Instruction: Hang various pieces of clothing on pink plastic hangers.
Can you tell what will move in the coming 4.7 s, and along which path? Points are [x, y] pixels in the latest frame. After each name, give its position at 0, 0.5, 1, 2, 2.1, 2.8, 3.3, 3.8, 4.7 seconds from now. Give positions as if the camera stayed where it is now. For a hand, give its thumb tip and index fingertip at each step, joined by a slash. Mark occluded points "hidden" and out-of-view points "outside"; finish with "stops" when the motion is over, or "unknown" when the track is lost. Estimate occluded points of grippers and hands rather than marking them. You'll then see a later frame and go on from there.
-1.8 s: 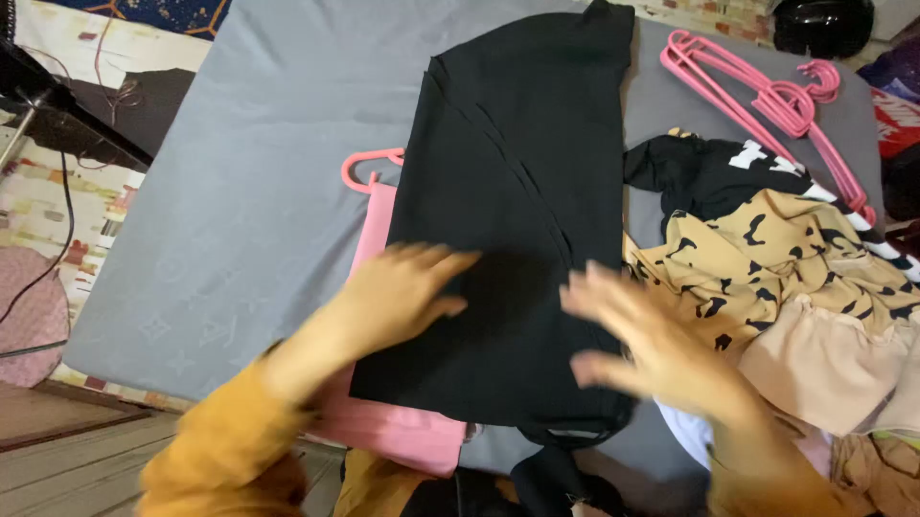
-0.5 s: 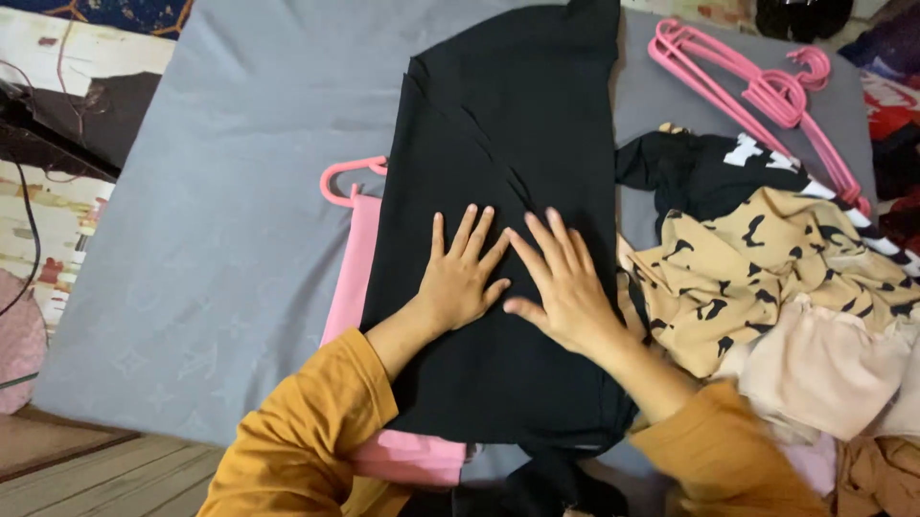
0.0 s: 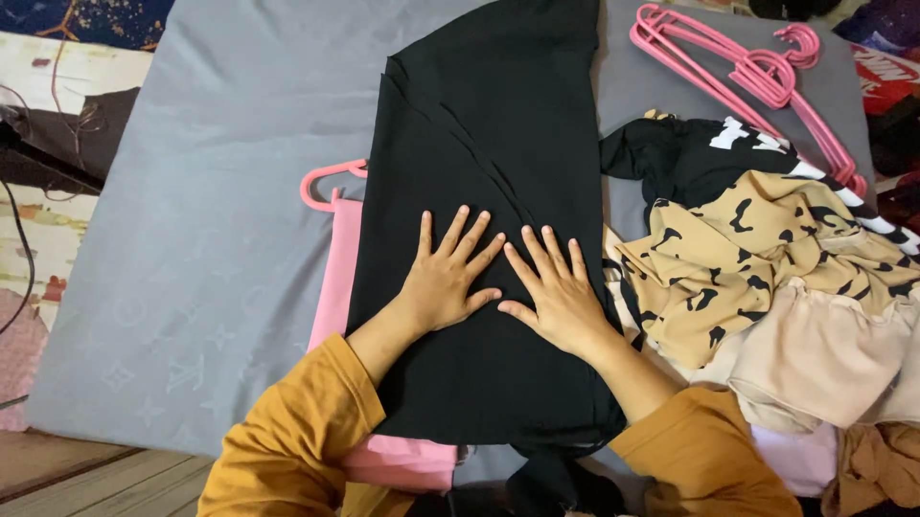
left hand: [503, 295]/[502, 234] [504, 303]/[503, 238] [503, 306]/[503, 241] [504, 306]/[504, 242] [503, 305]/[504, 242] [503, 302]/[505, 240] [501, 300]/[504, 239] [499, 302]/[502, 237] [505, 317]/[513, 251]
right hand: [501, 308]/[508, 246] [520, 279]/[541, 223] [530, 275]/[526, 240] [529, 277]/[525, 250] [531, 284]/[529, 257] [614, 275]/[553, 313] [523, 287]/[520, 274] [534, 273]/[546, 252] [477, 136]/[491, 128]

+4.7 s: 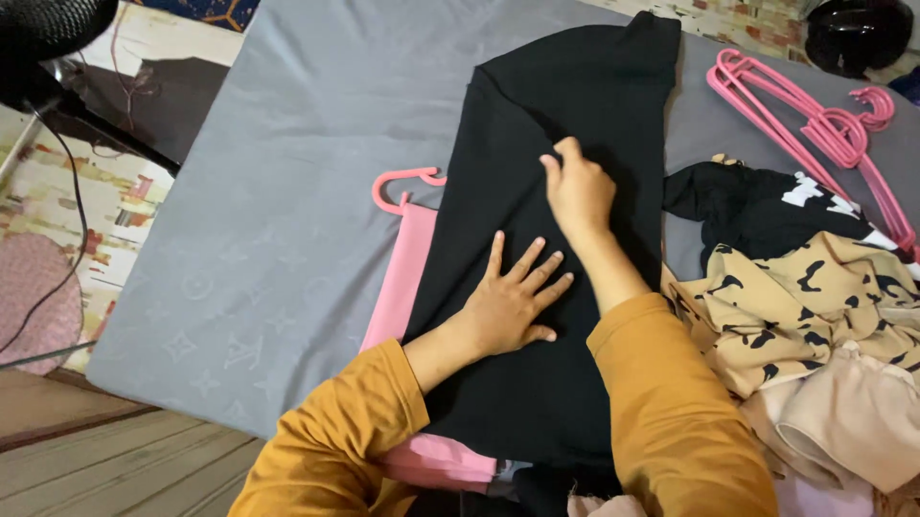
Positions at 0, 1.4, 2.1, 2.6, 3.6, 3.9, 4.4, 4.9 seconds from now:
plain black garment with ties: [543, 237] [551, 264] [561, 272] [564, 301] [604, 230] [566, 270] [563, 283] hidden
left hand: [555, 341]/[571, 277] [416, 403]/[426, 371] [375, 415]/[420, 366] [394, 412]/[437, 404] [419, 232]/[428, 226] [401, 392]/[427, 384] [396, 391]/[416, 383] unknown
right hand: [544, 158]/[558, 151] [617, 422]/[641, 405] [656, 454]/[651, 444] [663, 516]/[651, 498] [720, 326]/[736, 304] [676, 435]/[653, 416] [672, 435]/[659, 418] [896, 167]/[890, 158]

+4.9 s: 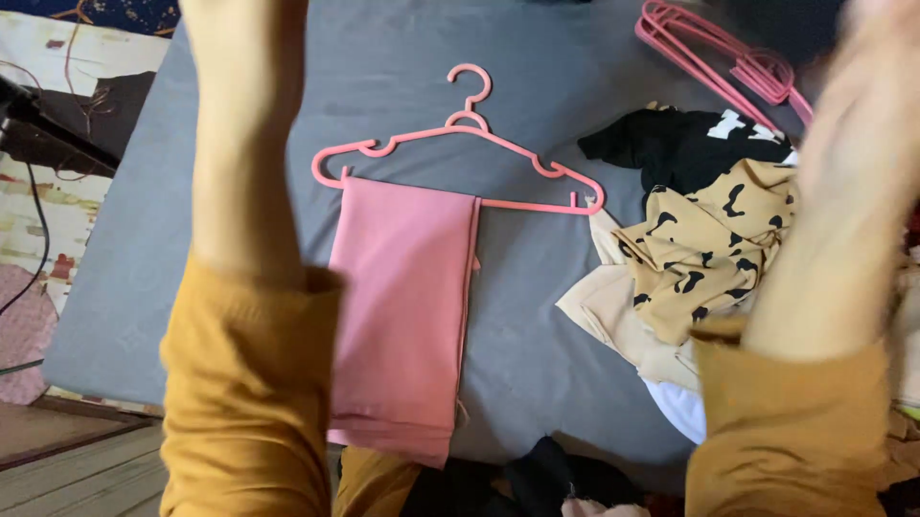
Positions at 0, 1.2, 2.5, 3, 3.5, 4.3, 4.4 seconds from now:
plain black garment with ties: hidden [494, 192] [537, 252] [622, 318] [623, 288] [501, 344] [500, 346]
right hand: [776, 93]/[771, 87] [506, 312]/[535, 268] [637, 486]/[643, 441] unknown

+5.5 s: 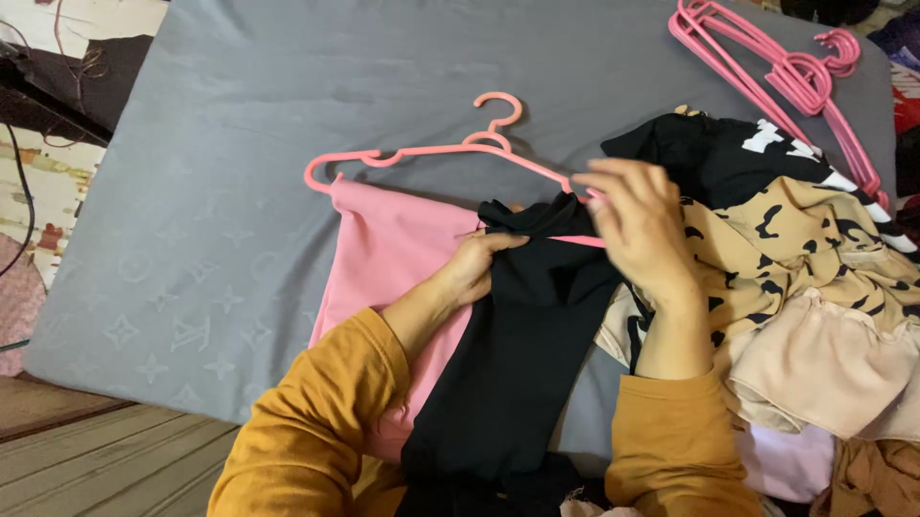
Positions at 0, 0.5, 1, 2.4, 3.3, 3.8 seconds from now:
plain black garment with ties: [515, 342] [508, 337] [508, 334] [527, 294] [527, 306] [527, 286]
pink plastic hanger: [482, 149] [496, 134] [495, 148] [482, 109] [492, 64] [491, 57]
folded pink cloth: [391, 276] [391, 276] [391, 276] [425, 302] [413, 307] [409, 304]
left hand: [521, 235]/[534, 221] [538, 266]/[546, 266] [430, 178]/[422, 133] [414, 110]/[407, 109] [379, 85]/[370, 90] [356, 80]/[349, 87]
right hand: [596, 197]/[585, 179] [564, 228]/[570, 204] [562, 211]/[572, 192] [606, 105]/[627, 78] [545, 404]/[537, 388] [593, 230]/[634, 205]

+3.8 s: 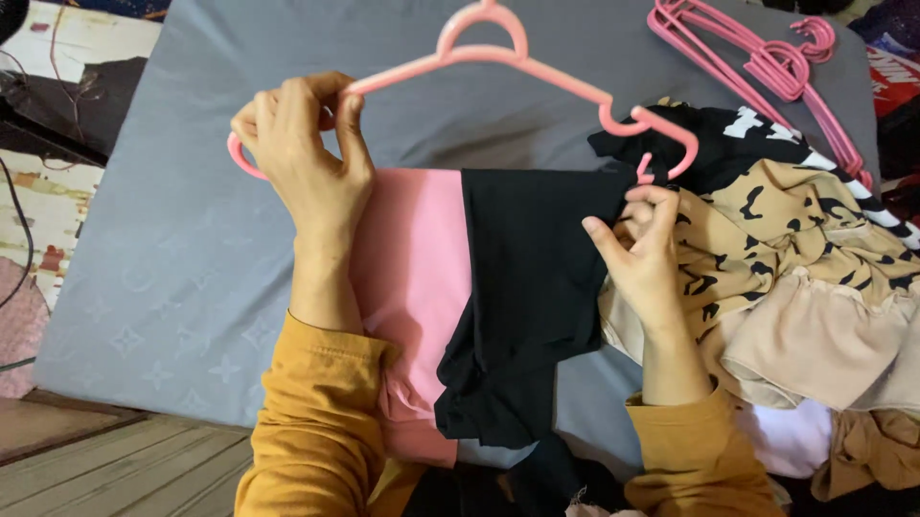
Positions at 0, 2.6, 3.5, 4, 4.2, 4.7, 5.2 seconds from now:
plain black garment with ties: [529, 280] [585, 177] [598, 235] [563, 307] [563, 310] [619, 317] [572, 327]
pink plastic hanger: [482, 57] hidden [837, 182] [565, 127] [579, 131] [659, 173] [562, 46]
folded pink cloth: [414, 294] hidden [411, 235] [409, 297] hidden [416, 343] [398, 379]
right hand: [590, 222]/[629, 196] [646, 222]/[598, 201] [575, 307]/[582, 252] [813, 282]/[874, 248] [757, 231]/[757, 215] outside/[911, 240] [739, 154]/[709, 165]

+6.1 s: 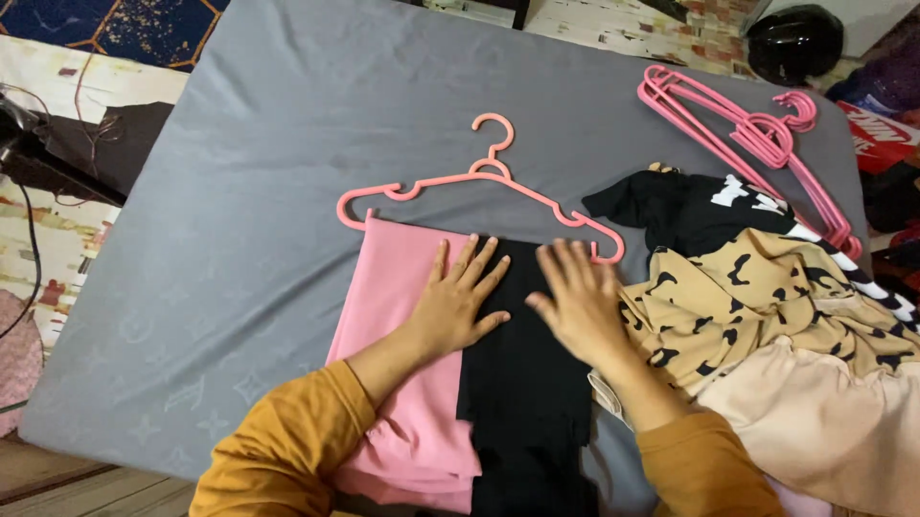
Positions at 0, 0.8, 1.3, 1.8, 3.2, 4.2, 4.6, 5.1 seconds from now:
left hand: [507, 319]/[505, 258] [506, 314]/[506, 253] [500, 321]/[480, 244] [497, 326]/[476, 240] [500, 325]/[480, 241] [400, 244]/[376, 186] [394, 232]/[374, 183] [469, 282]/[475, 222]
right hand: [532, 301]/[544, 253] [591, 272]/[578, 242] [591, 275]/[582, 243] [497, 344]/[502, 283] [511, 324]/[524, 269] stops

